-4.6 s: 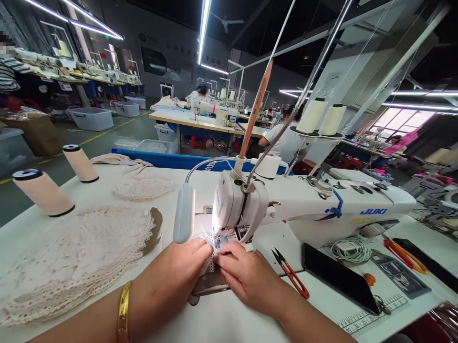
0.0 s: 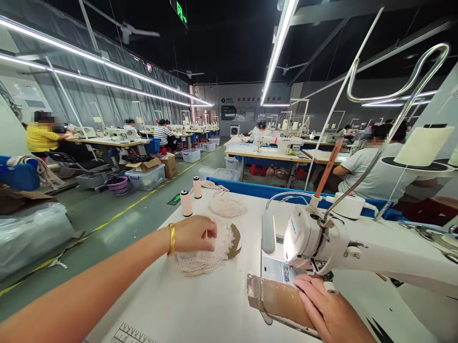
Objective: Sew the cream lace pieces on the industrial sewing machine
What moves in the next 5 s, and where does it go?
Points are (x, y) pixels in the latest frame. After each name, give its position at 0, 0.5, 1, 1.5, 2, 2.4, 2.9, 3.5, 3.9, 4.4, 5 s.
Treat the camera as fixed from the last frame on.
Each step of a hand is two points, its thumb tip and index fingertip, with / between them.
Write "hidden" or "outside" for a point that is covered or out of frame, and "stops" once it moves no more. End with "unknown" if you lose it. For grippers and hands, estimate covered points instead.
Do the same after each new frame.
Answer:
cream lace piece: (206, 248) (208, 243) (279, 321) outside (283, 322) (291, 327) (291, 326) (290, 326) (290, 325) (292, 325) (297, 327)
right hand: (306, 292)/(291, 282) (303, 290)/(290, 284) (291, 315)/(285, 316) (287, 318)/(294, 304) (293, 305)/(292, 286) (296, 303)/(297, 298) (295, 302)/(296, 294) (297, 299)/(301, 302) (296, 295)/(301, 301) (300, 297)/(301, 302) (312, 330)/(307, 336)

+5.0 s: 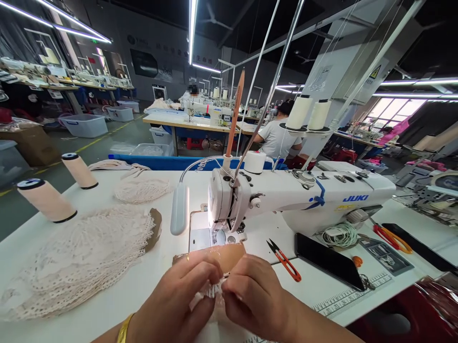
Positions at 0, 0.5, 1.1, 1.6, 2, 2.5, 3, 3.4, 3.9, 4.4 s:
cream lace piece: (215, 297) (214, 286) (218, 287) (220, 278) (220, 276) (216, 272) (216, 245) (215, 243) (215, 253) (216, 251)
left hand: (208, 291)/(216, 295) (207, 253)/(207, 262) (208, 260)/(214, 270) (212, 256)/(215, 258) (211, 255)/(212, 265) (204, 304)/(207, 284) (204, 255)/(207, 254) (211, 251)/(206, 259) (217, 259)/(213, 271) (217, 265)/(223, 276)
right hand: (228, 291)/(222, 303) (222, 251)/(221, 255) (225, 255)/(219, 260) (227, 248)/(216, 247) (228, 247)/(216, 245) (222, 282)/(219, 263) (228, 244)/(222, 247) (228, 239)/(223, 243) (223, 252)/(223, 260) (221, 264)/(229, 271)

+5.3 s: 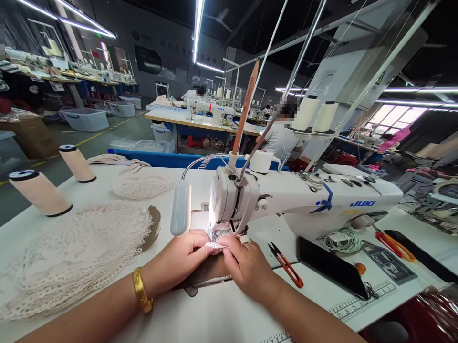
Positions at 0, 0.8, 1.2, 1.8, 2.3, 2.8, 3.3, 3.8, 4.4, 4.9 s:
cream lace piece: (216, 244) (215, 242) (214, 238) (210, 233) (207, 236) (215, 261) (222, 266) (220, 264) (216, 255) (215, 244)
left hand: (218, 243)/(202, 263) (202, 257)/(208, 272) (203, 258)/(216, 266) (204, 246)/(213, 253) (204, 245)/(207, 242) (199, 257)/(192, 273) (207, 258)/(202, 275) (211, 263)/(212, 277) (203, 257)/(215, 267) (200, 268)/(210, 281)
right hand: (228, 250)/(217, 251) (233, 260)/(224, 266) (232, 260)/(218, 262) (233, 254)/(218, 251) (232, 252)/(217, 247) (241, 250)/(235, 262) (239, 259)/(233, 267) (232, 268)/(221, 276) (231, 266)/(217, 271) (231, 266)/(219, 271)

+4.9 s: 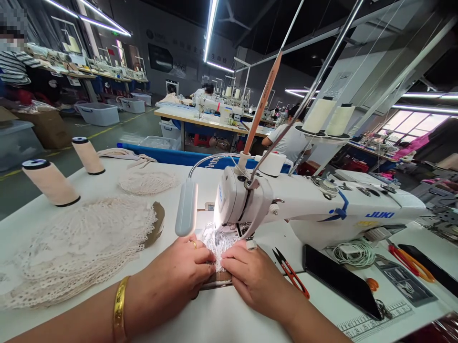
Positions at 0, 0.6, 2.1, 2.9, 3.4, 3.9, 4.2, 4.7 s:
cream lace piece: (218, 246) (214, 233) (199, 272) (197, 291) (200, 279) (203, 284) (203, 288) (206, 286)
left hand: (202, 269)/(212, 284) (206, 250)/(211, 263) (194, 257)/(192, 259) (215, 262)/(200, 261) (214, 258)/(209, 254) (217, 254)/(207, 272) (217, 255)/(205, 274) (222, 260)/(226, 260)
right hand: (234, 270)/(221, 274) (239, 259)/(221, 252) (215, 280)/(210, 287) (208, 277)/(220, 271) (221, 267)/(218, 262) (221, 265)/(219, 256) (222, 261)/(221, 262) (222, 263)/(223, 267)

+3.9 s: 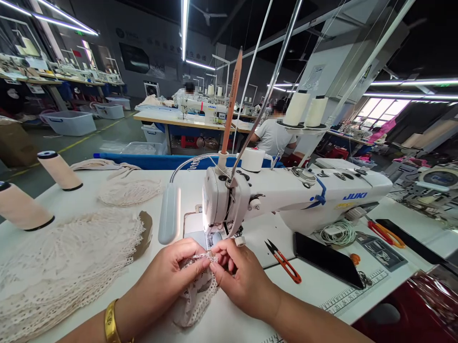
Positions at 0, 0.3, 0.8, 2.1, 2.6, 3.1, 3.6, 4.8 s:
cream lace piece: (198, 288) (197, 292) (200, 290) (202, 288) (207, 288) (203, 271) (204, 266) (207, 246)
left hand: (209, 256)/(201, 275) (209, 258)/(199, 278) (214, 262)/(219, 261) (202, 256)/(201, 260) (207, 262)/(207, 275) (202, 253)/(209, 262) (205, 251)/(212, 258) (198, 252)/(207, 255)
right hand: (214, 266)/(212, 257) (214, 262)/(214, 263) (215, 264)/(216, 268) (219, 256)/(221, 262) (221, 256)/(216, 266) (227, 256)/(221, 263) (223, 253)/(217, 255) (217, 244)/(214, 256)

